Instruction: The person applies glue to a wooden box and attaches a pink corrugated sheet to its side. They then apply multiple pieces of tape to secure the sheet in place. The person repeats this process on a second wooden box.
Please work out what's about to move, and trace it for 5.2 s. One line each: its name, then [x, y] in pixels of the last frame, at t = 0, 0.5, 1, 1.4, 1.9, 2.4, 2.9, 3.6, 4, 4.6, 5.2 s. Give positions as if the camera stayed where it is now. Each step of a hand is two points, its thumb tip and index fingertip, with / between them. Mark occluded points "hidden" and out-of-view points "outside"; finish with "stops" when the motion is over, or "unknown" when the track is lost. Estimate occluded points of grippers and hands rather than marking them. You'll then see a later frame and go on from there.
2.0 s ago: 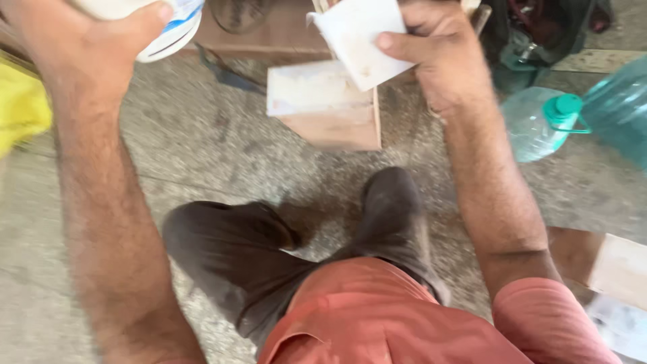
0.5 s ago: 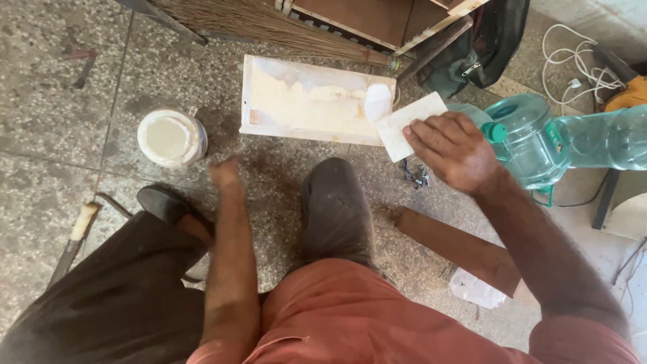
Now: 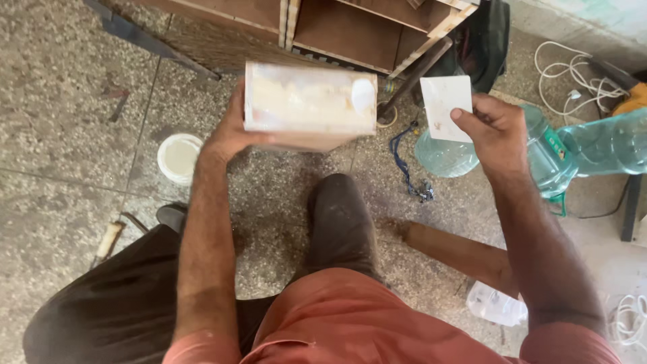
white spreader card: [447, 107] [412, 86] [383, 85] [378, 71] [389, 65] [301, 164] [331, 163] [353, 194] [466, 105] [377, 143] [365, 150]
wooden box: [310, 104] [348, 132] [351, 133] [355, 135] [363, 126] [365, 112] [368, 119] [371, 116] [365, 120] [360, 114] [357, 117]
left hand: [282, 143]/[252, 74] [340, 180]/[292, 157] [348, 174]/[296, 151] [352, 173]/[298, 149] [352, 173]/[301, 149] [349, 165]/[298, 147] [353, 167]/[298, 148] [353, 172]/[301, 148] [327, 168]/[301, 107] [316, 152]/[295, 87] [312, 153]/[298, 91]
right hand: [454, 114]/[455, 101] [419, 95]/[422, 91] [392, 97]/[391, 91] [386, 82]/[386, 72] [402, 75]/[400, 65] [324, 170]/[320, 168] [353, 163]/[349, 165] [380, 199]/[371, 192] [476, 120]/[478, 103] [398, 137]/[388, 138] [384, 143]/[376, 146]

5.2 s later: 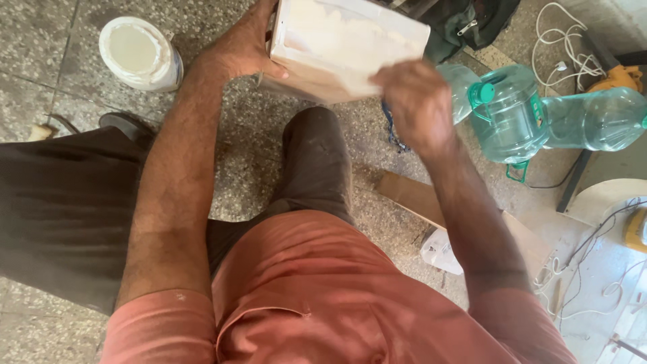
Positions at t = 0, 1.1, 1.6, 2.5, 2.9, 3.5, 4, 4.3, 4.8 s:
white spreader card: [360, 81] [444, 89] [397, 106] [415, 98] hidden hidden hidden hidden hidden
wooden box: [346, 49] [350, 51] [351, 55] [341, 60] [315, 54] [297, 58] [289, 57] [290, 54] [304, 46]
left hand: [290, 77]/outside [278, 71]/[283, 7] [278, 72]/[283, 13] [282, 74]/[290, 6] [286, 78]/outside [286, 82]/outside [284, 82]/outside stops
right hand: [384, 77]/[374, 79] [465, 85]/[459, 93] [422, 104]/[413, 102] [425, 105]/[424, 105] [370, 36]/[371, 26] [313, 40]/[311, 35] [306, 1]/[308, 13] [305, 58]/[305, 61] [327, 20]/[326, 10]

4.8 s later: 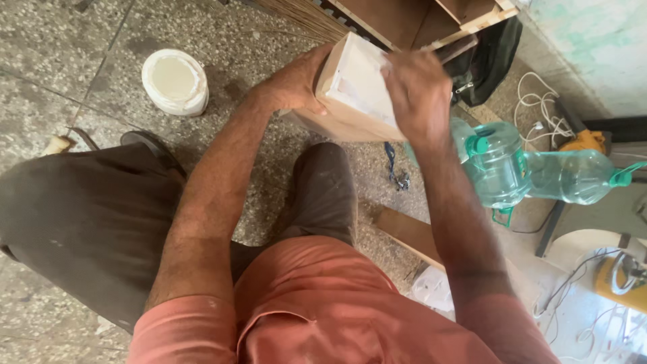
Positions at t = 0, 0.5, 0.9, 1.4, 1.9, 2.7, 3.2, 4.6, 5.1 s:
white spreader card: hidden [357, 46] [383, 74] [415, 106] [444, 136] [373, 145] [288, 144] [205, 64] [180, 61]
wooden box: [362, 91] [353, 93] [357, 95] [381, 94] [378, 94] [364, 93] [369, 76] stops
left hand: [326, 119]/[335, 45] [326, 120]/[333, 44] [325, 119]/[334, 46] [328, 117]/[334, 41] [326, 119]/[329, 43] [283, 131]/[290, 74] [60, 48]/[52, 34] [17, 116]/outside outside
right hand: [382, 72]/[383, 64] [369, 62]/[370, 53] [371, 82]/[370, 79] [432, 135]/[429, 125] [439, 140]/[437, 138] [387, 145]/[386, 131] [301, 149]/[296, 140] [214, 69]/[226, 38] [207, 92]/[219, 61]

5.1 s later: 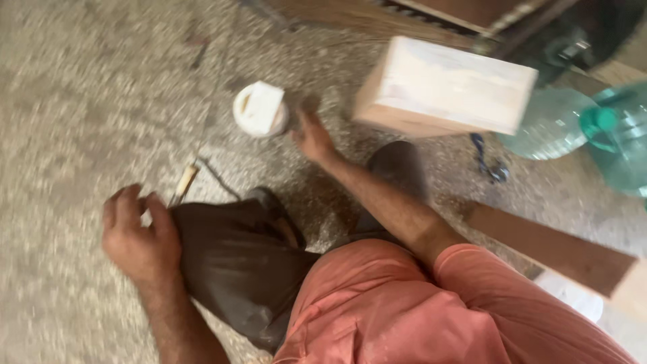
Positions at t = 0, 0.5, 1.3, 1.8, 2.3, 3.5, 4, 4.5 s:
pink corrugated sheet: hidden hidden hidden hidden hidden [437, 91] [429, 87] [423, 87]
left hand: [146, 198]/[139, 189] [188, 102]/[197, 87] [272, 18]/[278, 8] [225, 45]/[233, 36] [437, 40]/outside [393, 60]/[398, 38] [385, 57]/[393, 37] [385, 51]/[392, 33]
right hand: [292, 132]/[300, 104] [418, 217]/[410, 202] outside unknown

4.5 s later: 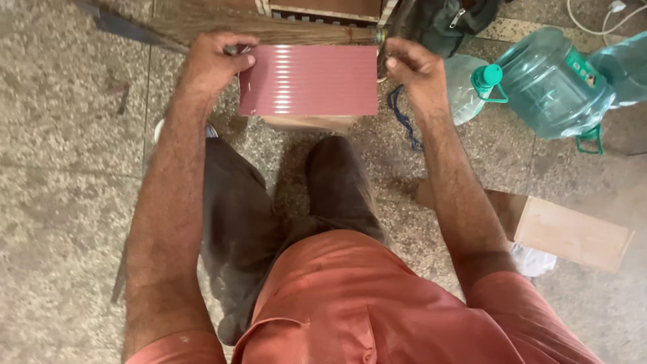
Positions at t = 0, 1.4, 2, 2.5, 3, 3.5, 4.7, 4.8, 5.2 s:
pink corrugated sheet: [308, 80] [351, 69] [337, 71] [336, 69] [345, 70] [341, 80] [341, 76] [342, 80] [339, 69]
left hand: [253, 59]/[254, 40] [286, 33]/[286, 38] [278, 101]/[273, 83] [278, 104]/[274, 86] [270, 104]/[257, 64] [276, 96]/[268, 76] [295, 116]/[279, 81] [305, 94]/[294, 62] [343, 90]/[328, 44]
right hand: [387, 59]/[388, 37] [421, 44]/[425, 40] [399, 100]/[402, 83] [400, 103]/[403, 87] [417, 110]/[424, 92] [404, 109]/[412, 94] [409, 108]/[414, 90] [408, 94]/[415, 70] [348, 75]/[363, 37]

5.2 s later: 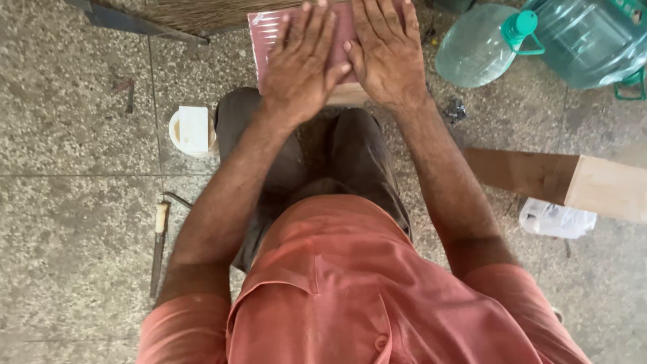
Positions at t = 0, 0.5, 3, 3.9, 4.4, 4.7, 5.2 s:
wooden box: [346, 95] [346, 95] [346, 95] [346, 95] [346, 95] [323, 97] [340, 50]
pink corrugated sheet: [339, 42] [314, 48] [382, 28] [343, 55] [337, 49] [329, 46] outside
left hand: [345, 65]/[325, 18] [276, 59]/[250, 5] [285, 24]/[279, 25] [340, 141]/[338, 47] [276, 112]/[240, 33] [304, 93]/[264, 15] [307, 94]/[273, 25]
right hand: [349, 48]/[360, 5] [345, 44]/outside [468, 45]/[471, 24] [352, 127]/[359, 39] [371, 89]/[357, 65] [366, 84]/[353, 63] outside

